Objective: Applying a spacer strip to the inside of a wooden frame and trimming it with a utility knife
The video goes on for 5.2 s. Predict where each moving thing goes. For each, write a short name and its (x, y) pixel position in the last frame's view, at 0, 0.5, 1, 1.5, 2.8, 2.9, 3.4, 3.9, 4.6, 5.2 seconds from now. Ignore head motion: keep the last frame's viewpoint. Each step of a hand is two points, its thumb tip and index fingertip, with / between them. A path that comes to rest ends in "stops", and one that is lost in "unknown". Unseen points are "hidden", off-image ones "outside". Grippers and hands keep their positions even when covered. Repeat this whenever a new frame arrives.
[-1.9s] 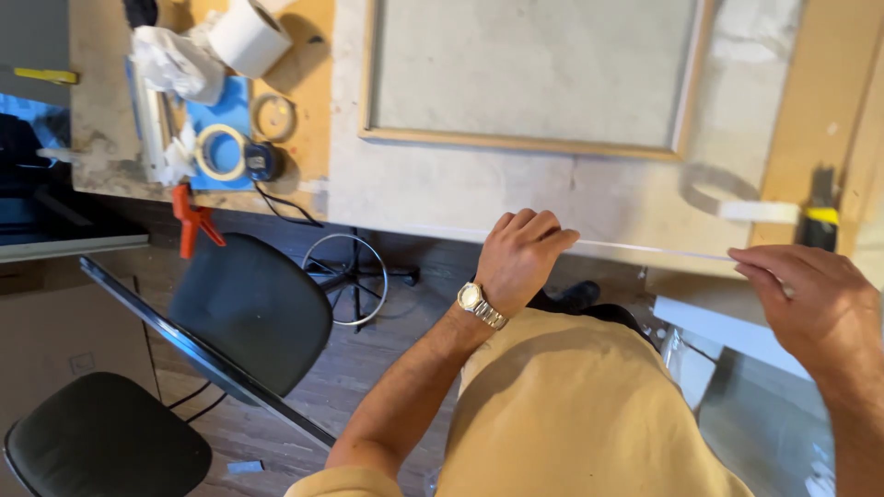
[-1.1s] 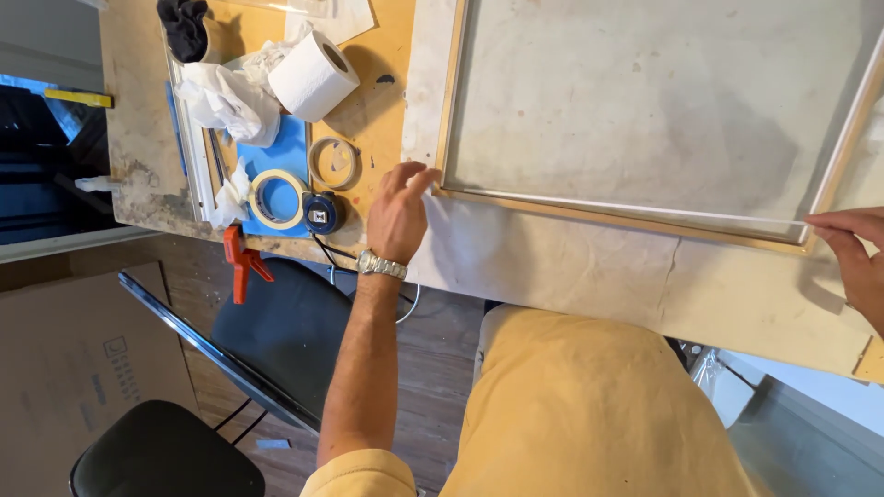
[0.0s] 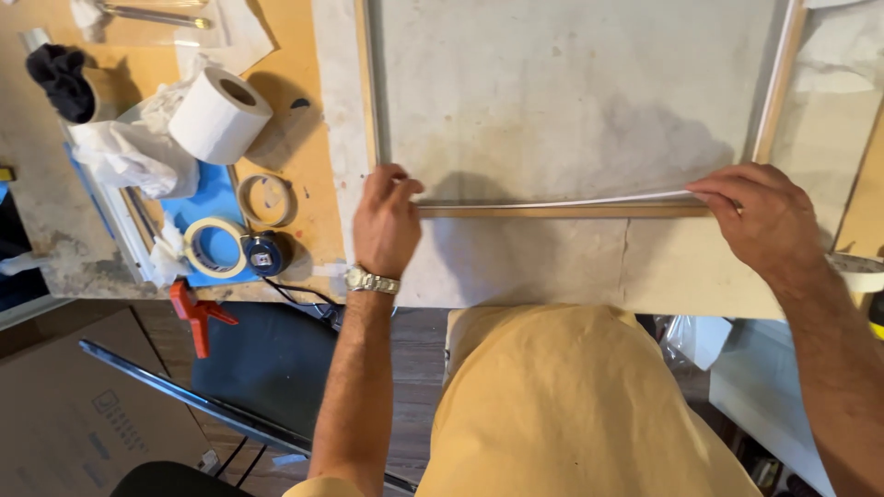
wooden frame with glass: (573, 86) (573, 86) (573, 86) (573, 86) (573, 86) (573, 86) (573, 86) (573, 86) (517, 72) (489, 84)
thin white spacer strip: (559, 203) (563, 205) (565, 202) (568, 200) (572, 200) (552, 200) (563, 203) (561, 205) (572, 207) (664, 29)
thin white spacer strip: hidden hidden hidden outside outside outside outside outside outside (334, 120)
left hand: (402, 199)/(420, 191) (547, 218)/(538, 211) (546, 212)/(537, 212) (545, 205)/(537, 211) (556, 217)/(564, 204) (517, 214)/(525, 206) (400, 214)/(379, 216) (551, 18)/outside outside (320, 127)/(350, 156)
right hand: (702, 191)/(692, 185) (701, 194)/(688, 189) (696, 201)/(690, 192) (747, 211)/(748, 201) (722, 212)/(737, 214) (722, 212)/(738, 213) (722, 214)/(744, 216) (594, 251)/(576, 251) (582, 242)/(548, 227) (657, 31)/(669, 10)

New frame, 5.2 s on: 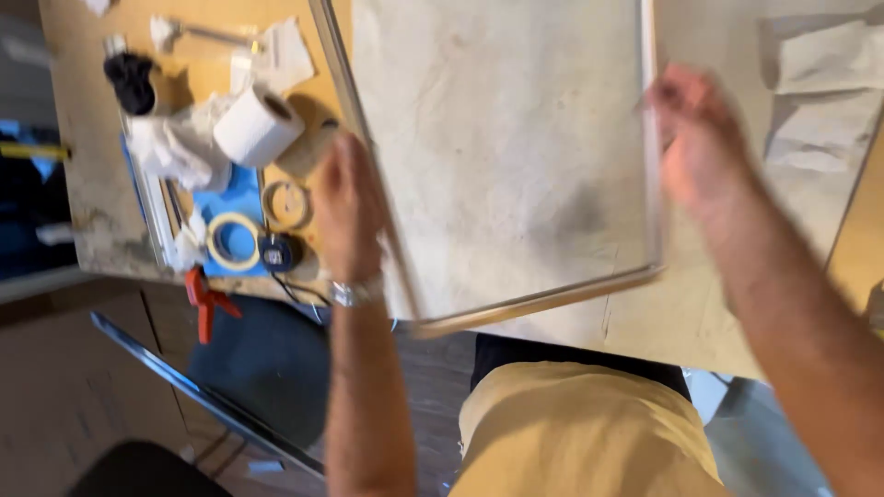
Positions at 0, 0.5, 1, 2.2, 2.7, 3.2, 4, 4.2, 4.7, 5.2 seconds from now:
wooden frame with glass: (504, 124) (539, 158) (526, 159) stops
thin white spacer strip: (649, 97) (565, 42) hidden (432, 32) stops
thin white spacer strip: (362, 138) (512, 271) (522, 254) (515, 261) (504, 254) (504, 255) (508, 257) (505, 260) (488, 289) (515, 323)
left hand: (348, 141)/(370, 169) (503, 293)/(501, 276) (512, 282)/(507, 273) (409, 264)/(411, 263) (449, 263)/(453, 263) (474, 262)/(470, 256) (470, 267)/(469, 251) (462, 261)/(460, 250) (434, 294)/(437, 293) (457, 317)/(460, 315)
right hand: (651, 97)/(664, 81) (550, 59)/(573, 17) unknown

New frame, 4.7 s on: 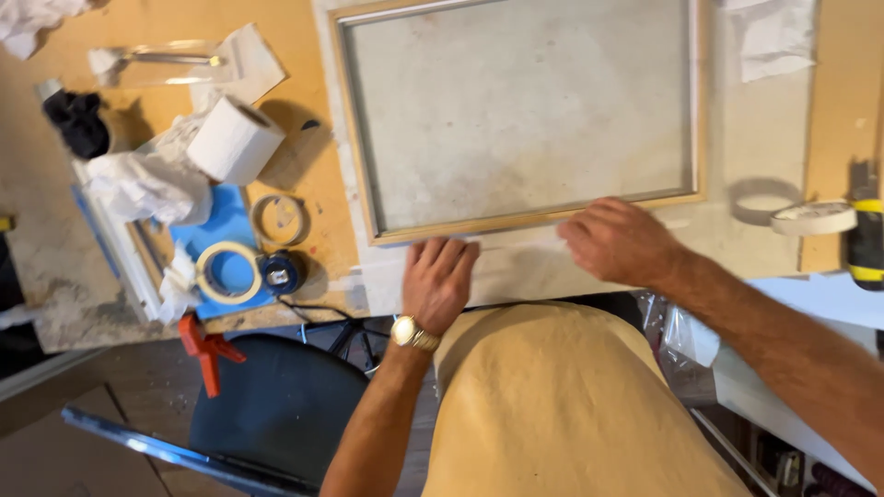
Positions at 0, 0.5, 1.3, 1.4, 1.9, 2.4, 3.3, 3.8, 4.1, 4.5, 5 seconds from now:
thin white spacer strip: (525, 237) (554, 270) (606, 265) (612, 266) (667, 277) (667, 277) (648, 265) (826, 303) outside (883, 308) (861, 321)
roll of white double-sided tape: (812, 218) (812, 218) (812, 218) (818, 217) (737, 277) (702, 308) (686, 349) (716, 339) (747, 333) (758, 331) (751, 333)
left hand: (476, 254)/(477, 253) (496, 280)/(498, 277) (536, 275)/(542, 268) (544, 275)/(549, 264) (809, 319)/(810, 313) (754, 351)/(718, 321) (590, 269)/(595, 259) (725, 318)/(737, 308) (762, 324)/(773, 308) (769, 331)/(789, 311) (771, 338)/(783, 316)
right hand: (571, 241)/(577, 234) (650, 261)/(644, 254) (845, 241)/(878, 204) (870, 230)/outside (840, 303)/(837, 276) (759, 319)/(767, 299) (746, 356)/(735, 343) (760, 350)/(761, 334) (798, 332)/(802, 321) (815, 331)/(844, 307) (809, 329)/(842, 316)

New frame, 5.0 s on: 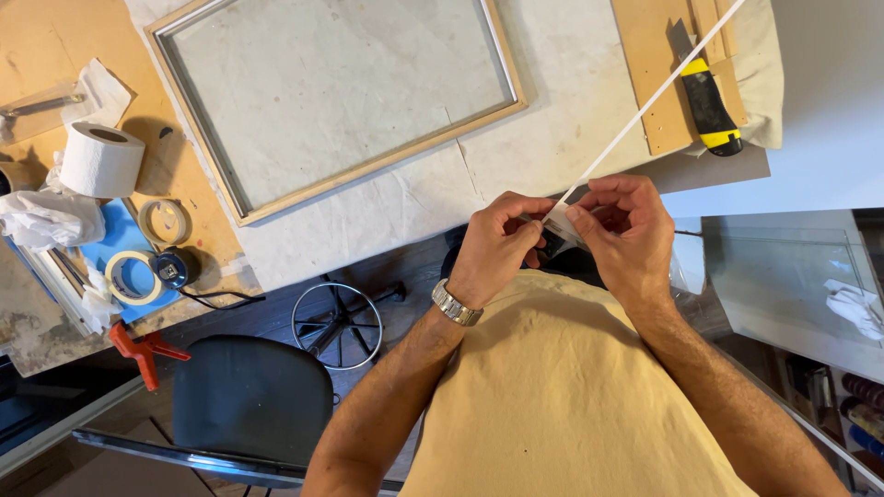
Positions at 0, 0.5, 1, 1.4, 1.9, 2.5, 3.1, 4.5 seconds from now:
thin white spacer strip: (577, 184) (567, 198) (577, 191) (525, 203) (524, 208) (516, 161) (653, 89) (689, 22)
roll of white double-sided tape: (564, 231) (557, 239) (557, 238) (554, 232) (542, 221) (528, 165) (623, 74) (636, 61)
left hand: (538, 226)/(551, 202) (548, 224)/(548, 215) (544, 215)/(540, 223) (529, 221)/(518, 202) (487, 201)/(499, 199) (514, 199)/(507, 162) (619, 105)/(616, 63) (650, 98)/(653, 42)
right hand: (568, 208)/(594, 187) (561, 215)/(584, 199) (554, 229)/(574, 208) (537, 245)/(562, 208) (554, 212)/(559, 200) (570, 154)/(586, 129) (723, 136)/(741, 116) (688, 123)/(701, 88)

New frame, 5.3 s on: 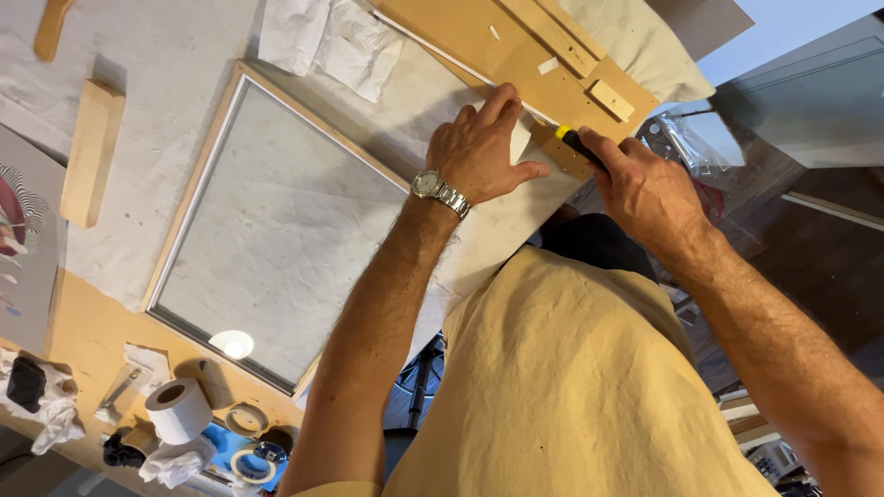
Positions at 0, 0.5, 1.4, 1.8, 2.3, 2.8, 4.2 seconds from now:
thin white spacer strip: (528, 109) (531, 107) (546, 101) (546, 101) (539, 99) (568, 134) (380, 423)
roll of white double-sided tape: (518, 141) (521, 141) outside hidden hidden hidden hidden
yellow and black utility knife: (577, 142) (587, 145) (574, 171) (514, 198) (525, 190) stops
left hand: (549, 174)/(514, 111) (548, 172)/(512, 107) (398, 13)/(381, 3) outside (475, 124)/(479, 116) (571, 143)/(576, 125) (390, 400)/(396, 396)
right hand: (590, 165)/(583, 130) (602, 171)/(597, 135) (595, 198)/(597, 156) (541, 210)/(530, 181) (602, 150)/(605, 139) (618, 175)/(617, 159) (396, 370)/(412, 378)

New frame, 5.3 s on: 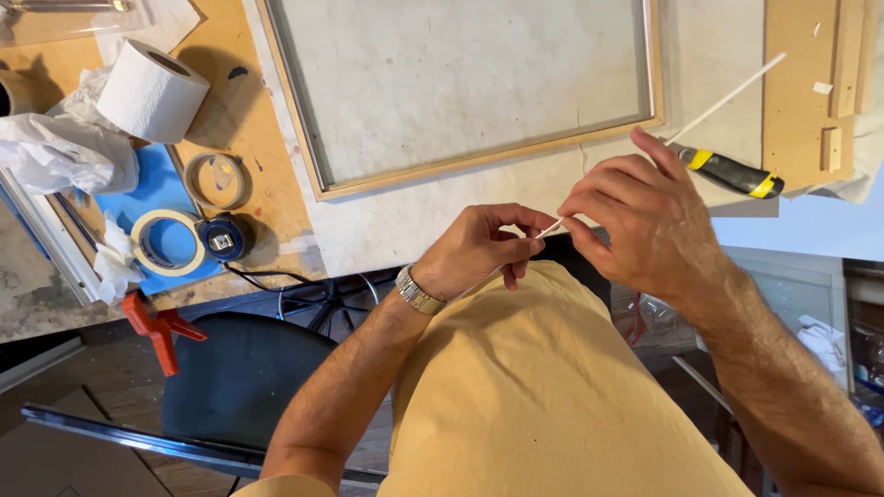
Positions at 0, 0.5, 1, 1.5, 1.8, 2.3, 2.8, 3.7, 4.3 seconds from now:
thin white spacer strip: (559, 224) (556, 196) (530, 205) (519, 202) (510, 201) (505, 197) (505, 192) (437, 183) (495, 195)
left hand: (540, 242)/(556, 232) (535, 236)/(529, 200) (520, 209)/(526, 201) (512, 206)/(513, 202) (504, 203)/(508, 200) (503, 204)/(506, 201) (502, 199)/(506, 194) (441, 192)/(449, 187) (461, 205)/(468, 193)
right hand: (565, 209)/(572, 213) (582, 210)/(575, 210) (557, 217)/(549, 216) (551, 217)/(544, 215) (547, 212)/(539, 212) (543, 213)/(539, 212) (557, 209)/(543, 208) (647, 339)/(648, 350) (643, 192)/(633, 186)

